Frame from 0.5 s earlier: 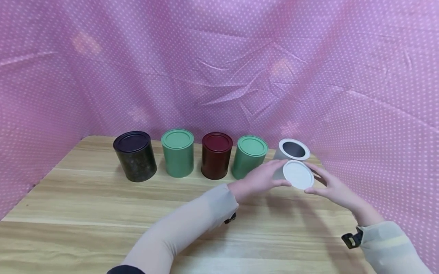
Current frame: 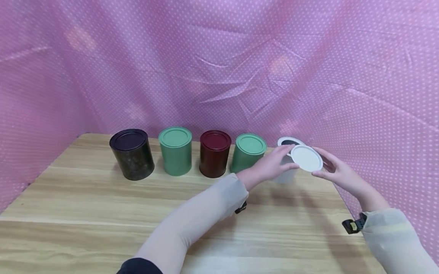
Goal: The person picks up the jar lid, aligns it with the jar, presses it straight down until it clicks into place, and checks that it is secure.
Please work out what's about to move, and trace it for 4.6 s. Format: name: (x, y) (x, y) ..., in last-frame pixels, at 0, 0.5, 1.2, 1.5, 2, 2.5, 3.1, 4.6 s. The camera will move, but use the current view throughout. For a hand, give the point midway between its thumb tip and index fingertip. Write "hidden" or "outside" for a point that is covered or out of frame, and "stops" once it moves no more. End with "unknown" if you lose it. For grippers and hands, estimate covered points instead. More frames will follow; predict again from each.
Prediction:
white round jar lid: (307, 158) (305, 145) (299, 146) (295, 146) stops
left hand: (293, 154) (293, 143) (289, 147) (285, 148) (284, 149) (282, 149) (281, 149) (278, 138)
right hand: (308, 159) (308, 147) (300, 146) stops

